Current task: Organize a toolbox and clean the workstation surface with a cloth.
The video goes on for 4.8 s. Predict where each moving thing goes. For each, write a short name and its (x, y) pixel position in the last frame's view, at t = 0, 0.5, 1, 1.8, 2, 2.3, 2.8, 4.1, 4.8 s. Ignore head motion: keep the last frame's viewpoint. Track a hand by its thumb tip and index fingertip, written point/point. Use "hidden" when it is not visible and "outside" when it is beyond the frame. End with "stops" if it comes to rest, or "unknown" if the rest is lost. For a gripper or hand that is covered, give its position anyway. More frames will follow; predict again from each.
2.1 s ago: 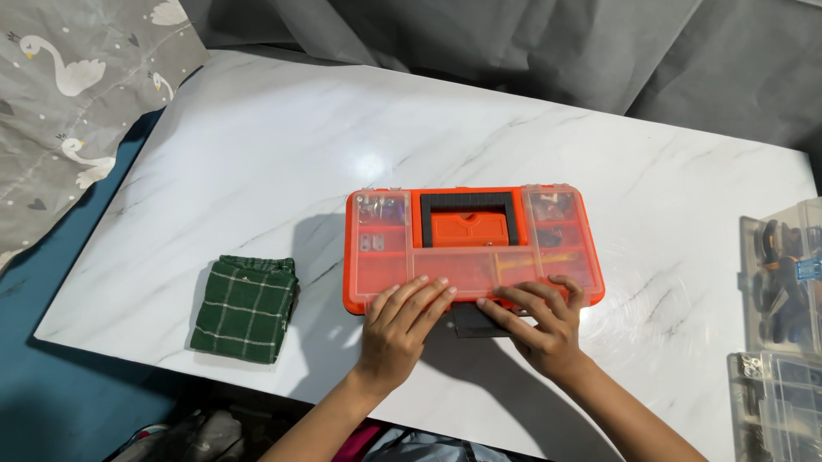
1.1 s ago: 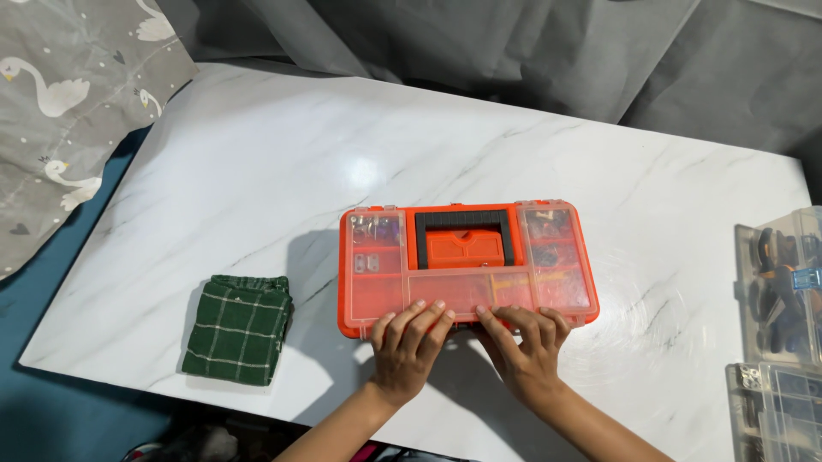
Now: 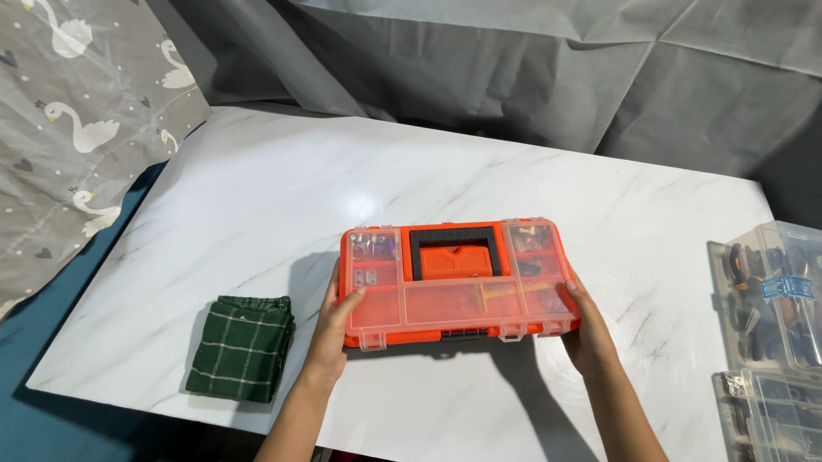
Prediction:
orange and black toolbox: (456, 284) (455, 277) (438, 253) (487, 230) (553, 230) (632, 238) (660, 229) (672, 215) (672, 215)
clear compartment box of screws: (777, 418) (777, 418) (777, 418) (777, 418) (777, 418) (777, 418) (777, 418) (777, 418) outside
left hand: (363, 288)/(353, 259) (360, 278)/(352, 247) (345, 247)/(344, 214) (399, 215)/(392, 180) (463, 208)/(456, 173) (538, 210)/(528, 178) (561, 199)/(549, 174) (682, 347)/(696, 347) (775, 397)/(746, 392)
right hand: (570, 281)/(558, 262) (565, 287)/(556, 263) (541, 272)/(538, 247) (585, 268)/(582, 238) (657, 280)/(654, 247) (744, 292)/(737, 255) (765, 280)/(798, 255) (809, 430)/(794, 409) outside

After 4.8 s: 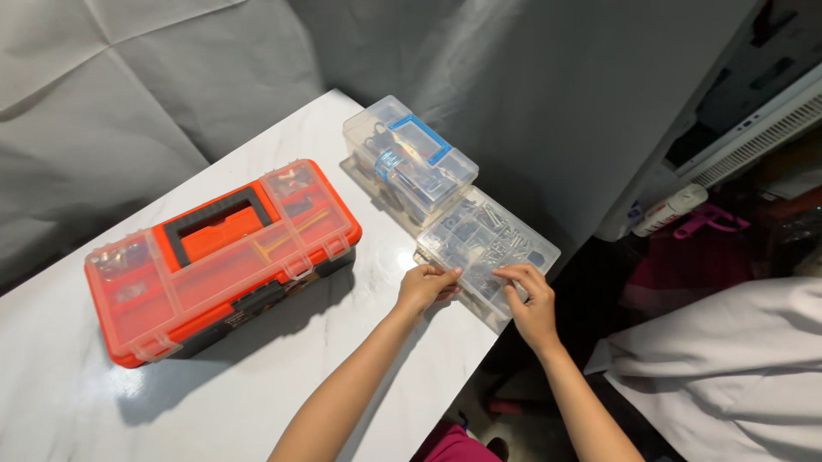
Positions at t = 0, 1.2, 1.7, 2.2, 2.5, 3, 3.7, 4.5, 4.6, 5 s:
clear compartment box of screws: (488, 252) (466, 286) (469, 275) (469, 275) (465, 277) (470, 279) (474, 276) (477, 275) (477, 277) (459, 280)
small metal screw: hidden hidden (508, 331) (500, 301) hidden hidden hidden hidden hidden hidden
left hand: (459, 269)/(450, 277) (440, 308)/(447, 300) (427, 245)/(452, 224) (417, 238)/(443, 217) (417, 241)/(443, 222) (398, 261)/(406, 267) (433, 286)/(414, 255) (432, 294)/(412, 255) (426, 295)/(413, 256) (346, 335)/(359, 295)
right hand: (506, 284)/(496, 271) (542, 285)/(551, 266) (520, 329)/(514, 317) (508, 304)/(508, 290) (493, 282)/(493, 271) (564, 297)/(557, 286) (507, 315)/(528, 286) (464, 334)/(460, 301) (467, 331)/(462, 297) (474, 311)/(476, 276)

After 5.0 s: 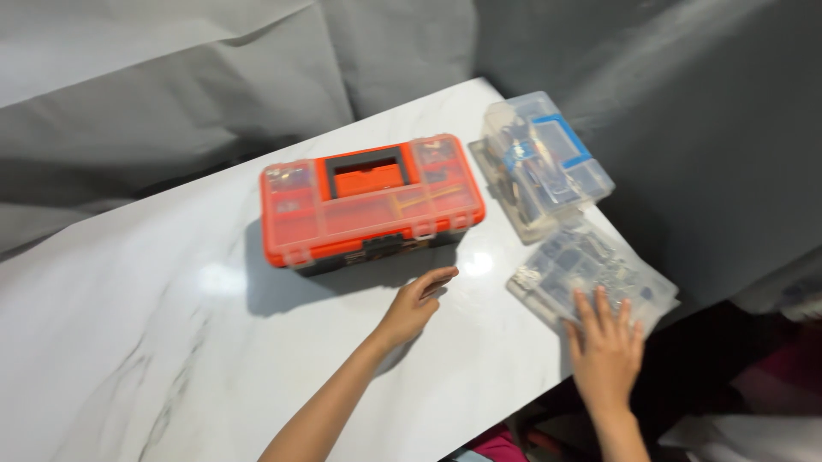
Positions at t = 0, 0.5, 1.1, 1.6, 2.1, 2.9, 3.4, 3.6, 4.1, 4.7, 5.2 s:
green plaid cloth: hidden outside outside (185, 450) outside (208, 416) (148, 405) (59, 403) (52, 421) outside outside
left hand: (431, 303)/(454, 270) (212, 405)/(212, 361) outside outside/(125, 445) outside (150, 456)/(131, 436) outside/(35, 457) outside outside outside outside
right hand: (564, 324)/(579, 291) (421, 350)/(400, 346) (193, 456)/(173, 457) (203, 410)/(200, 391) (217, 436)/(204, 419) (246, 340)/(241, 328) (252, 312)/(246, 312) (208, 300)/(205, 294) (190, 286)/(186, 278) outside/(292, 458) (309, 440)/(302, 434)

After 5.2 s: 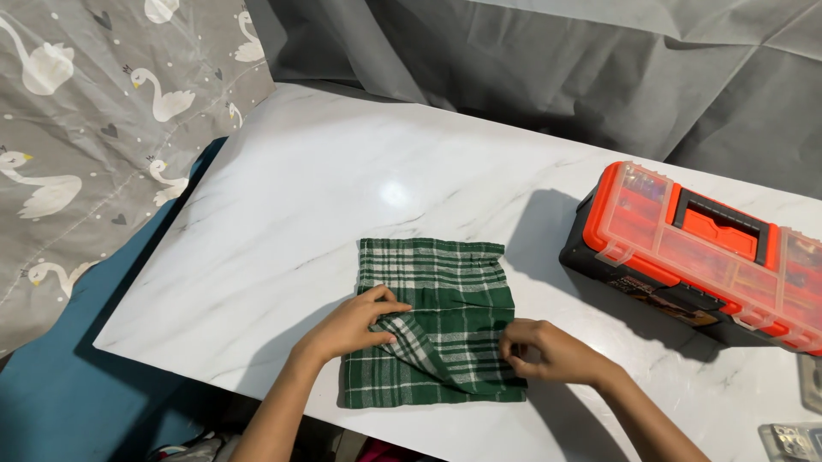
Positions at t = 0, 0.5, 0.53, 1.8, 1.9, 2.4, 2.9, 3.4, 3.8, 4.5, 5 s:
green plaid cloth: (433, 323) (430, 319) (430, 319) (440, 251) (446, 256) (440, 307) (405, 292) (401, 297) (380, 295) (479, 170) (422, 219)
left hand: (398, 348)/(412, 310) (381, 312)/(380, 303) (380, 306)/(379, 295) (371, 250)/(374, 243) (370, 265)/(377, 255) (381, 331)/(377, 328) (346, 279)/(365, 276) (315, 262)/(332, 258) (313, 259)/(329, 253) (276, 257)/(280, 242) (274, 255)/(277, 241)
right hand: (515, 367)/(508, 358) (517, 377)/(514, 374) (518, 366)/(514, 363) (525, 266)/(516, 251) (528, 290)/(519, 274) (522, 338)/(506, 320) (392, 317)/(379, 300) (406, 320)/(382, 303) (374, 341)/(346, 317) (449, 182)/(457, 156) (410, 247)/(412, 208)

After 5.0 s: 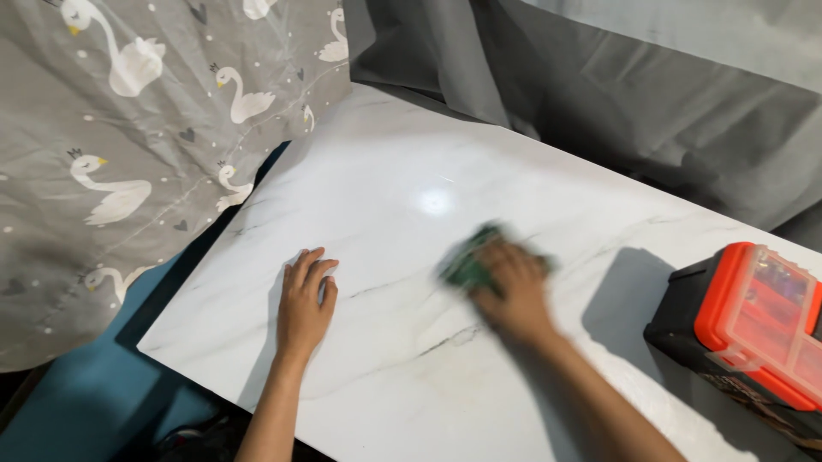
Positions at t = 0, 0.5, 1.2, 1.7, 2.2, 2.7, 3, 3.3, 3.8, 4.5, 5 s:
green plaid cloth: (491, 263) (491, 164) (566, 210) (431, 123) (351, 112) (346, 272) (447, 146) (338, 287) (615, 213) (410, 355) (634, 212)
left hand: (330, 280)/(334, 266) (326, 276)/(334, 262) (309, 276)/(314, 253) (304, 275)/(310, 243) (302, 271)/(303, 240) (272, 267)/(266, 240) (292, 266)/(297, 246) (289, 266)/(295, 251) (298, 267)/(307, 256) (297, 268)/(307, 256) (289, 268)/(294, 253)
right hand: (474, 291)/(481, 249) (462, 184)/(478, 149) (526, 205)/(565, 186) (398, 126)/(431, 100) (323, 143)/(340, 90) (366, 320)/(332, 277) (414, 178)/(427, 136) (344, 322)/(314, 299) (586, 224)/(604, 190) (420, 387)/(404, 339) (591, 212)/(624, 187)

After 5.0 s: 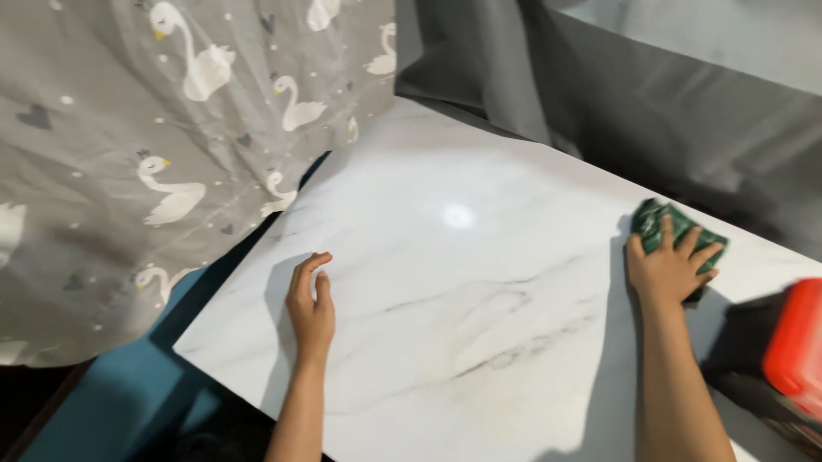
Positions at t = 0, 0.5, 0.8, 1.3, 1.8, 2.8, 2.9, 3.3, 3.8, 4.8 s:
green plaid cloth: (677, 241) (442, 128) (392, 124) (278, 288) (492, 246) (511, 256) (579, 243) outside (603, 284) (473, 358)
left hand: (320, 274)/(327, 259) (307, 261)/(291, 231) (302, 264)/(289, 234) (239, 297)/(240, 274) (278, 301)/(286, 284) (288, 309)/(287, 281) (298, 309)/(301, 282) (392, 282)/(400, 260) stops
right hand: (630, 238)/(666, 215) (410, 147)/(428, 110) (362, 147)/(369, 111) (267, 343)/(246, 305) (507, 257)/(499, 256) (528, 282)/(529, 255) (561, 261)/(571, 233) outside (587, 298)/(596, 269) (461, 401)/(447, 367)

